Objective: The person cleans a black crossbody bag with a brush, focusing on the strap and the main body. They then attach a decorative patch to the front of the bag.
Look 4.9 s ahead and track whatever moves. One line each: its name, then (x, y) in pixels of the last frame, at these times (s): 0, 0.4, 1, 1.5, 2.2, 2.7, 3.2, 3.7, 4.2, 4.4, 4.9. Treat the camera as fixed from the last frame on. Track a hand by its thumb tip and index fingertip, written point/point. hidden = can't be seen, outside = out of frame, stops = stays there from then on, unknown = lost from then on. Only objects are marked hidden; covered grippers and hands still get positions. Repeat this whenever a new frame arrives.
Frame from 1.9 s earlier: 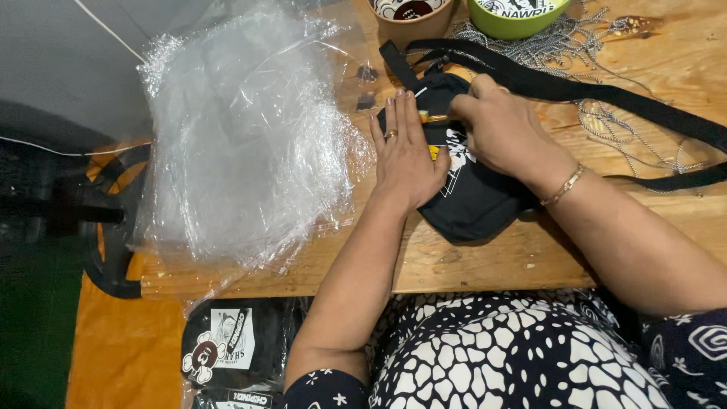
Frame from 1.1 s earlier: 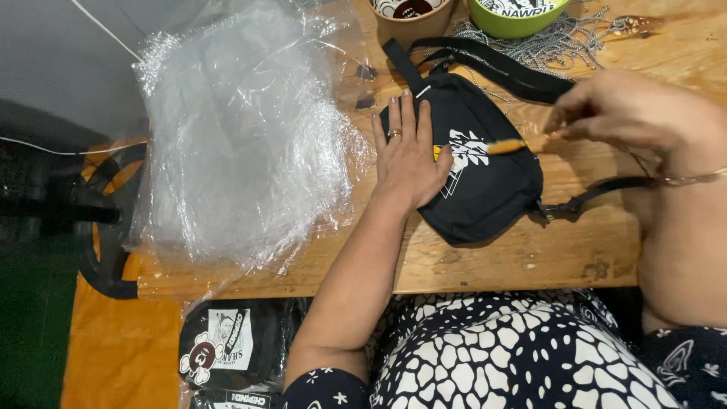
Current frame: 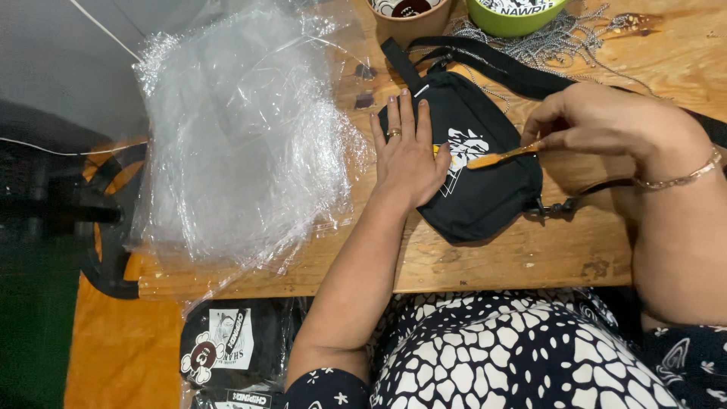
black crossbody bag: (466, 159) (466, 159) (466, 159) (466, 158) (485, 164) (517, 172) (524, 181) (515, 174) (512, 180) (510, 182) (511, 192)
orange toothbrush: (529, 149) (515, 155) (526, 115) (515, 97) (519, 110) (506, 127) (521, 125) (528, 114) (554, 90) (526, 108) (538, 93)
left hand: (446, 143)/(423, 101) (447, 143)/(423, 100) (446, 143)/(423, 100) (444, 142)/(423, 100) (437, 131)/(416, 100) (456, 142)/(442, 104) (453, 131)/(426, 149) (439, 147)/(423, 104) (437, 154)/(435, 121) (436, 143)/(434, 118) (452, 149)/(437, 105)
right hand: (546, 143)/(530, 148) (527, 152)/(521, 153) (537, 114)/(529, 112) (521, 105)/(519, 90) (543, 110)/(527, 103) (525, 131)/(518, 131) (535, 125)/(533, 124) (544, 115)/(541, 111) (550, 112)/(567, 94) (513, 135)/(521, 99) (525, 109)/(560, 111)

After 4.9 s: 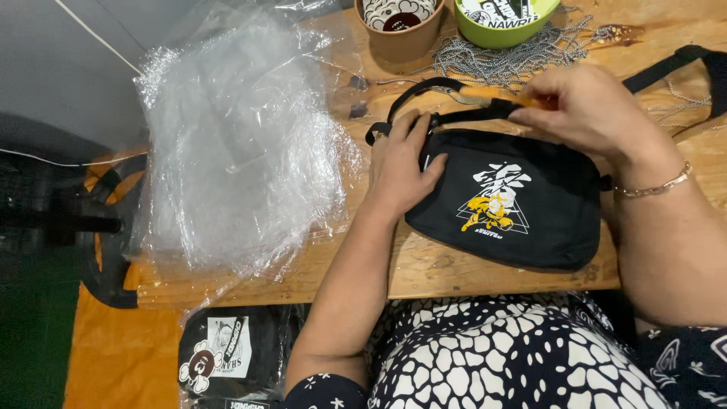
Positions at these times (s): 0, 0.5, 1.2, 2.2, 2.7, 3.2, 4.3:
black crossbody bag: (502, 198) (487, 229) (481, 231) (487, 236) (486, 234) (486, 233) (475, 223)
orange toothbrush: (525, 101) (524, 81) (517, 58) (482, 96) (485, 90) (494, 85) (521, 85)
left hand: (444, 157)/(428, 114) (429, 175)/(440, 148) (431, 143)/(424, 147) (433, 162)/(453, 156) (433, 162)/(451, 155) (431, 161)/(447, 152) (423, 129)/(401, 97)
right hand: (513, 117)/(547, 118) (542, 90)/(528, 74) (529, 65)/(532, 73) (494, 100)/(486, 96) (496, 94)/(493, 88) (510, 82)/(500, 79) (475, 144)/(475, 141)

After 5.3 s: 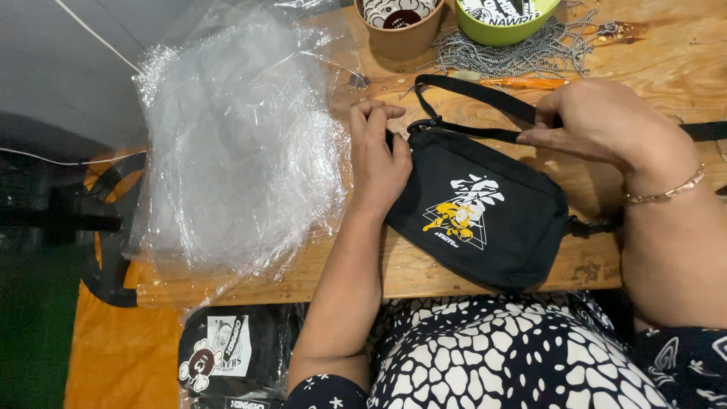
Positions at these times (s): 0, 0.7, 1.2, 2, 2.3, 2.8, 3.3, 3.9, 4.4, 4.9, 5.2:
black crossbody bag: (475, 210) (478, 210) (475, 208) (480, 219) (479, 223) (473, 226) (467, 226) (471, 231) stops
left hand: (391, 139)/(401, 115) (452, 135)/(431, 113) (467, 165)/(457, 129) (458, 159)/(431, 124) (464, 153)/(433, 135) (446, 139)/(427, 140) (423, 145)/(423, 115) (445, 150)/(432, 113) (451, 148)/(445, 138) (437, 138)/(432, 145) (443, 141)/(441, 139)
right hand: (521, 139)/(561, 141) (529, 137)/(527, 134) (500, 153)/(502, 140) (547, 153)/(553, 146) (492, 152)/(503, 146) (522, 113)/(531, 116) (508, 140)/(513, 112) (454, 150)/(446, 137) (454, 147)/(446, 133) (483, 169)/(487, 165) (515, 167)/(518, 164)

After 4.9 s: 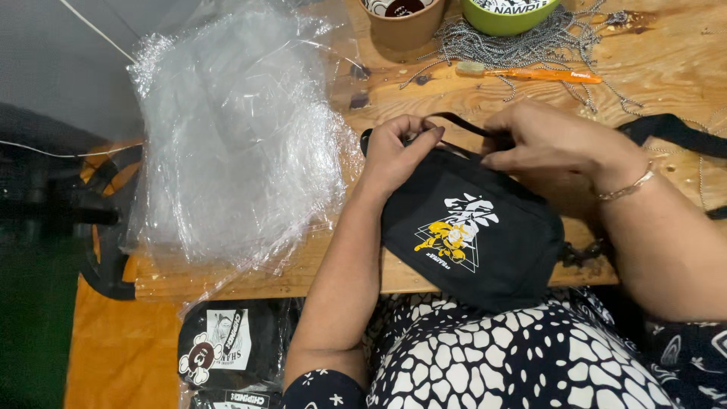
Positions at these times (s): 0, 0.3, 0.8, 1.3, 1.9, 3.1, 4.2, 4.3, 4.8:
black crossbody bag: (470, 229) (472, 230) (471, 230) (472, 226) (471, 204) (469, 204) (474, 202) stops
left hand: (440, 132)/(434, 139) (447, 135)/(445, 132) (445, 128)/(443, 126) (453, 131)/(437, 119) (488, 168)/(482, 131) (487, 165)/(480, 155) (506, 146)/(503, 123) (500, 143)/(502, 113) (498, 156)/(499, 99)
right hand: (487, 164)/(491, 160) (519, 162)/(522, 159) (481, 146)/(474, 131) (517, 138)/(507, 136) (514, 136)/(509, 130) (493, 157)/(487, 156) (506, 144)/(504, 134) (532, 127)/(522, 102) (539, 124)/(517, 99)

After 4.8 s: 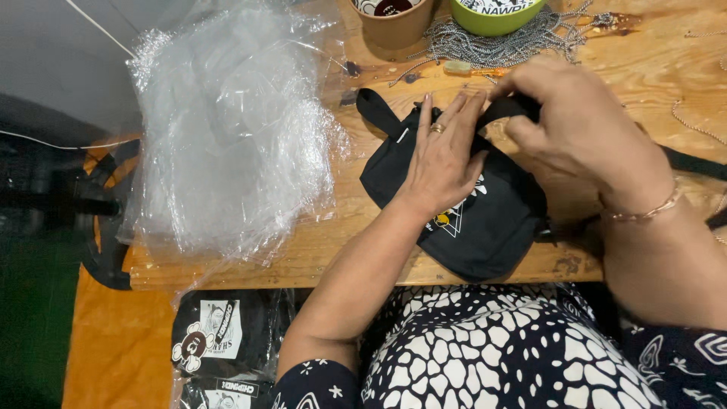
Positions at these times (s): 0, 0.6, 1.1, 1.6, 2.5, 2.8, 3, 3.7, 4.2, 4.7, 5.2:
black crossbody bag: (458, 198) (461, 200) (460, 199) (458, 200) (458, 198) (457, 198) (458, 197) (480, 195) (489, 194) stops
left hand: (481, 153)/(479, 97) (453, 133)/(461, 120) (449, 128)/(455, 121) (447, 131)/(456, 122) (433, 118)/(446, 124) (440, 119)/(448, 124) (471, 123)/(459, 94) (522, 96)/(518, 105) (520, 99)/(518, 110) (515, 95)/(531, 84) (534, 110)/(532, 86)
right hand: (515, 121)/(495, 97) (529, 147)/(510, 104) (525, 121)/(521, 105) (547, 121)/(537, 87) (563, 122)/(538, 106) (556, 97)/(539, 106) (569, 47)/(549, 61) (541, 31)/(520, 20) (527, 94)/(512, 68) (574, 38)/(586, 56) (520, 77)/(524, 62)

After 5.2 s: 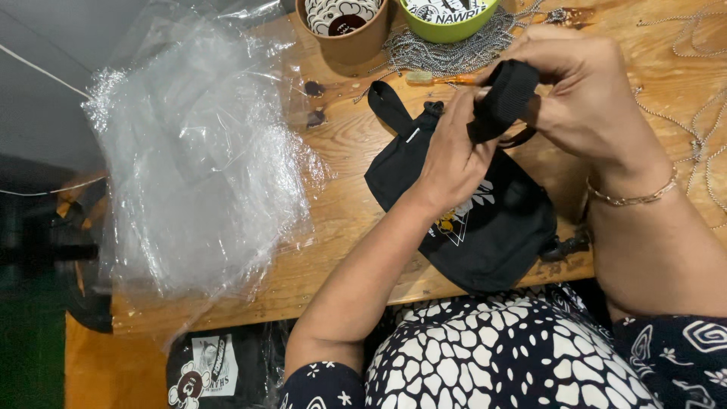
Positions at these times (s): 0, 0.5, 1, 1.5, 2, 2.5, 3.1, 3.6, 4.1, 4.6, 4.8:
black crossbody bag: (465, 209) (467, 209) (465, 206) (474, 209) (473, 208) (473, 208) (474, 209) (478, 208) (454, 194) (456, 196) (463, 192)
left hand: (498, 120)/(494, 95) (476, 120)/(490, 82) (423, 80)/(444, 63) (438, 75)/(462, 56) (434, 72)/(458, 65) (430, 87)/(442, 60) (487, 115)/(464, 78) (499, 148)/(475, 95) (443, 121)/(427, 107) (450, 102)/(414, 86) (465, 105)/(470, 91)
right hand: (478, 93)/(479, 78) (505, 122)/(505, 105) (509, 115)/(503, 107) (488, 159)/(514, 152) (515, 76)/(467, 32) (442, 111)/(418, 95) (492, 104)/(508, 104) (507, 93)/(510, 93) (511, 121)/(506, 122) (471, 129)/(469, 125) (469, 139)/(472, 137)

